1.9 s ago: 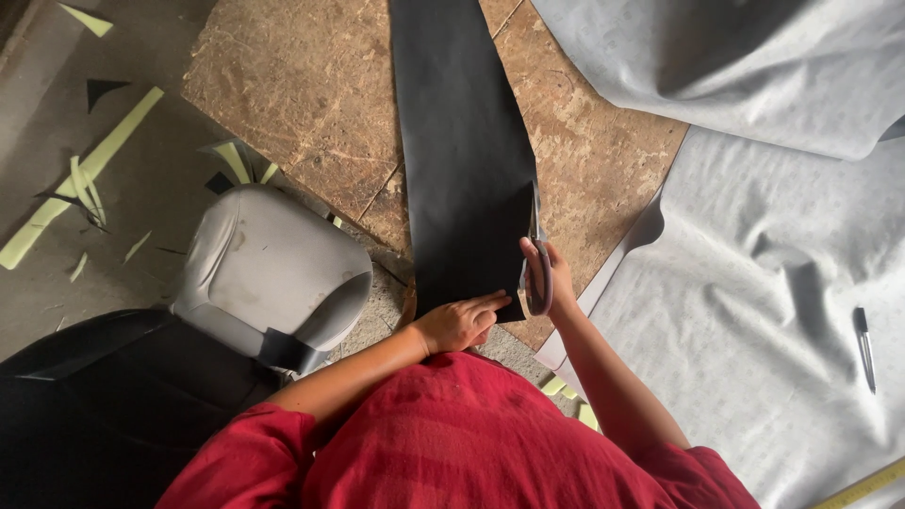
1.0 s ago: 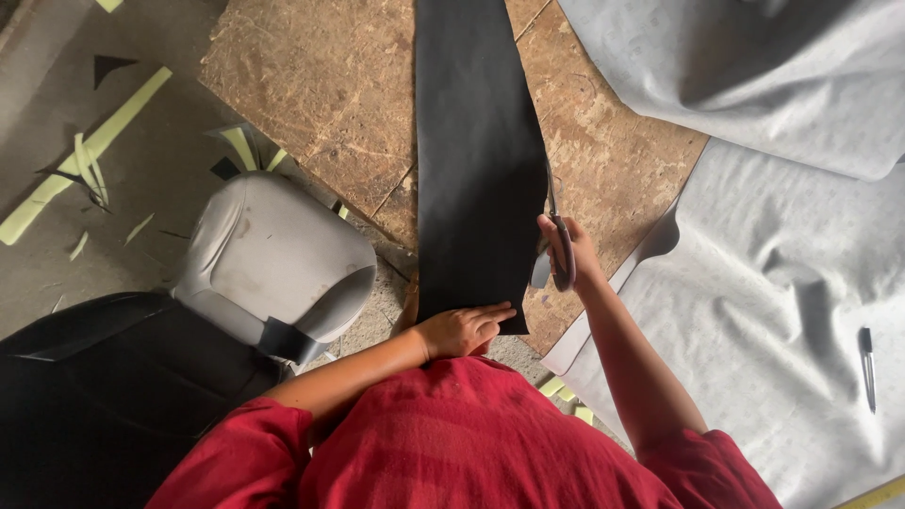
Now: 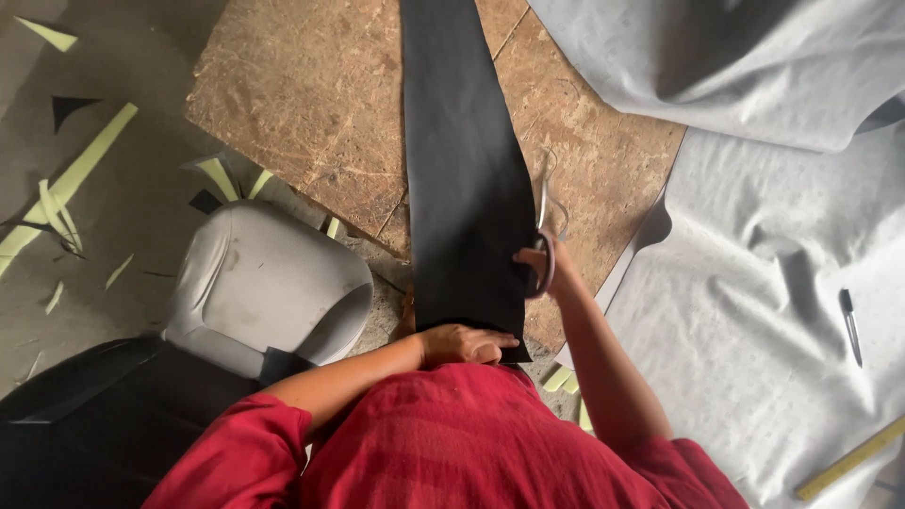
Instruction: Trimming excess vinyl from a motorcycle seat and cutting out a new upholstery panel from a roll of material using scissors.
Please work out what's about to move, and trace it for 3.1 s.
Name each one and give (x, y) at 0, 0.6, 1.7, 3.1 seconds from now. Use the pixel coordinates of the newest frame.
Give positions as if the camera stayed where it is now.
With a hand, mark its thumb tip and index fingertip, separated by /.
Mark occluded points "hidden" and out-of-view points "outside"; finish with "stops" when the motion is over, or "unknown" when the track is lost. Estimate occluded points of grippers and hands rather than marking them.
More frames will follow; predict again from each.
large scissors with maroon handles: (543, 235) outside outside (331, 446)
black vinyl panel: (464, 177) (488, 460) outside outside
left hand: (508, 359)/(495, 356) (345, 325)/(414, 324) outside outside
right hand: (512, 256)/(520, 247) outside outside (328, 457)/(325, 437)

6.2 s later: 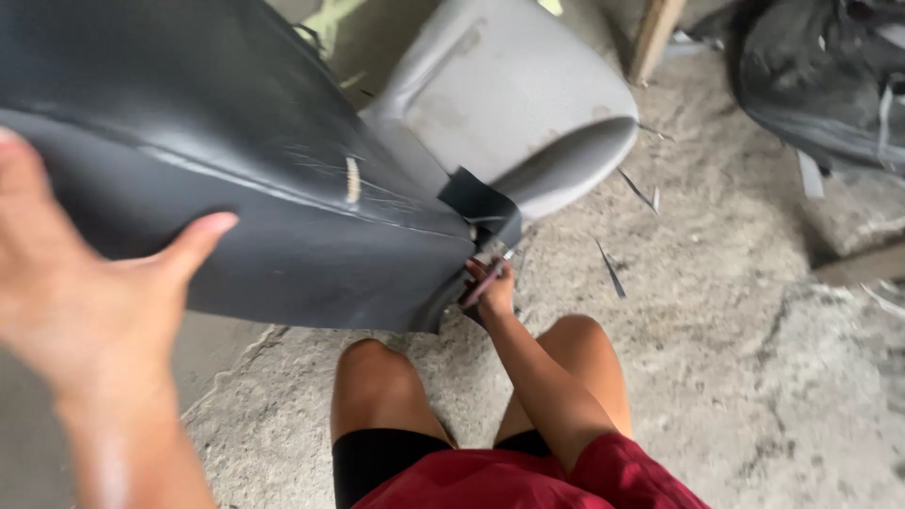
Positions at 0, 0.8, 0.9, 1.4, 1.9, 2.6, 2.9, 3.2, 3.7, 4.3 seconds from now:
large scissors with maroon handles: (491, 270) (497, 260) hidden hidden hidden (505, 256) stops
black vinyl panel: (254, 254) (350, 225) (231, 307) (223, 324) (209, 316) (271, 262) (268, 268) (268, 270) (266, 273) (260, 275)
left hand: (225, 223)/(9, 148) (243, 208)/outside (239, 214)/outside (242, 226)/outside (240, 213)/outside (255, 216)/outside (269, 212)/(17, 158) (265, 203)/(45, 179) (250, 209)/(36, 196) (237, 211)/(20, 202)
right hand: (477, 266)/(496, 257) (471, 269)/(465, 245) unknown

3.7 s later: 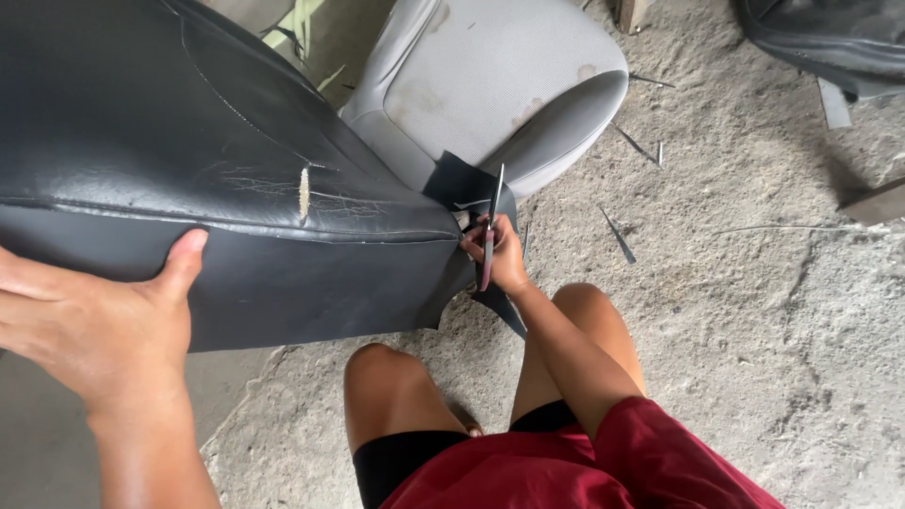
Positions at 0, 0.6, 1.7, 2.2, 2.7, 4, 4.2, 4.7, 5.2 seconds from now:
large scissors with maroon handles: (491, 230) (492, 237) (468, 215) (463, 215) (479, 216) (581, 233) (610, 279) outside hidden
right hand: (462, 244)/(480, 224) (465, 268)/(475, 232) (446, 242)/(457, 206) (441, 245)/(453, 206) (448, 239)/(469, 202) (553, 224)/(570, 219) (585, 267)/(596, 264) unknown

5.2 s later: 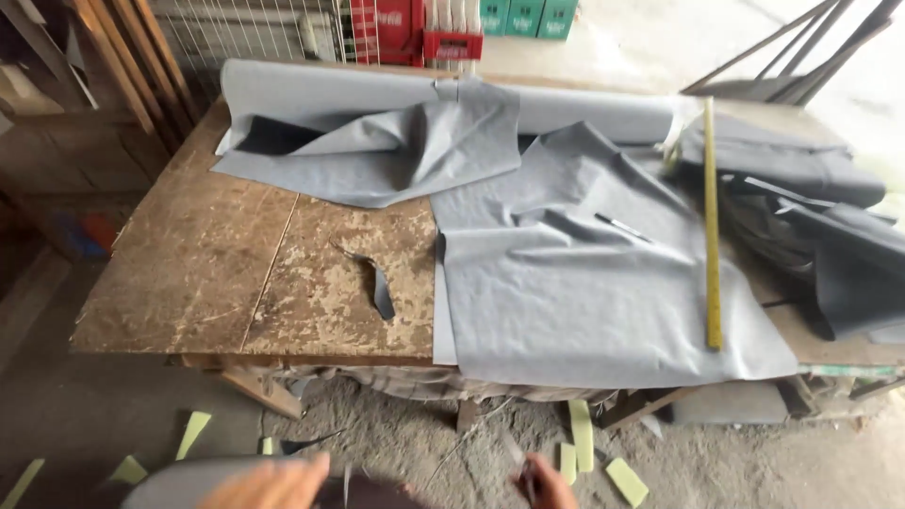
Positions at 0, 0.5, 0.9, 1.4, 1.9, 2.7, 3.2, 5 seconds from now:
large scissors with maroon handles: (525, 474) (494, 378) (489, 304) (499, 323) (489, 389) (483, 410) (474, 377) (609, 428)
black vinyl panel: (361, 495) (364, 228) (364, 245) (364, 244) (365, 257) (364, 272) (363, 266) (372, 280)
left hand: (323, 507)/(325, 448) (364, 124)/(344, 79) (457, 311)/(438, 269) (455, 302)/(444, 268) (440, 372)/(428, 328) (419, 375)/(427, 356) (418, 366)/(423, 360) outside
right hand: (509, 475)/(519, 455) (478, 384)/(485, 371) (478, 307)/(481, 295) (487, 326)/(491, 329) (477, 402)/(477, 396) (467, 420)/(468, 415) (461, 373)/(465, 388) (600, 437)/(616, 451)

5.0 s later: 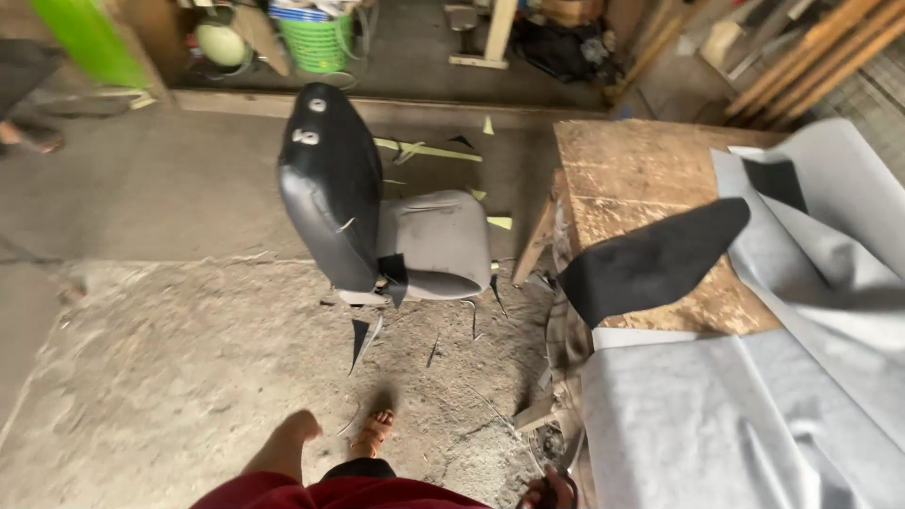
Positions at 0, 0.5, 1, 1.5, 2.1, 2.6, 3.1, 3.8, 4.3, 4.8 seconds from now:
large scissors with maroon handles: (559, 478) (494, 397) (549, 354) (561, 326) (568, 318) (576, 314) (584, 315) (592, 312) (606, 310) (610, 316)
left hand: (329, 437)/(312, 429) (414, 333)/(428, 326) (600, 309)/(597, 308) (591, 304)/(590, 304) (585, 307)/(587, 309) (586, 298)/(588, 302) (581, 297)/(575, 298) (570, 295)/(563, 295) (565, 292)/(563, 296) (561, 291)/(560, 294)
right hand: (548, 465)/(537, 483) (492, 380)/(484, 390) (547, 344)/(543, 345) (565, 312)/(555, 321) (571, 306)/(557, 313) (580, 304)/(565, 310) (588, 300)/(574, 312) (601, 295)/(586, 312) (612, 292)/(594, 311) (616, 299)/(598, 316)

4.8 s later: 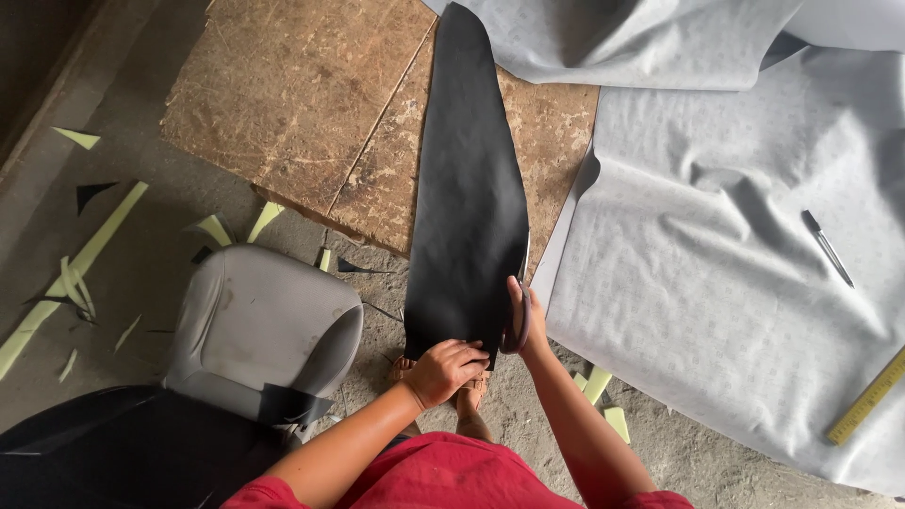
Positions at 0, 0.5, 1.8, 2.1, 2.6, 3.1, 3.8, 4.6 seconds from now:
large scissors with maroon handles: (520, 290) (525, 281) (531, 251) (532, 247) (534, 324) (511, 356) (508, 332) (509, 332)
black vinyl panel: (471, 195) (467, 201) (461, 203) (462, 209) (478, 232) (467, 258) (465, 269) (466, 273)
left hand: (488, 371)/(486, 365) (482, 373)/(483, 372) (469, 380)/(477, 373) (471, 388)/(473, 384) (428, 281)/(412, 278) (441, 335)/(447, 319) (438, 358)/(446, 350) (441, 369)/(447, 355)
right hand: (509, 276)/(509, 293) (514, 266)/(514, 284) (518, 236)/(523, 259) (513, 232)/(523, 248) (506, 328)/(508, 330) (474, 362)/(482, 350) (497, 320)/(491, 333) (500, 316)/(493, 328)

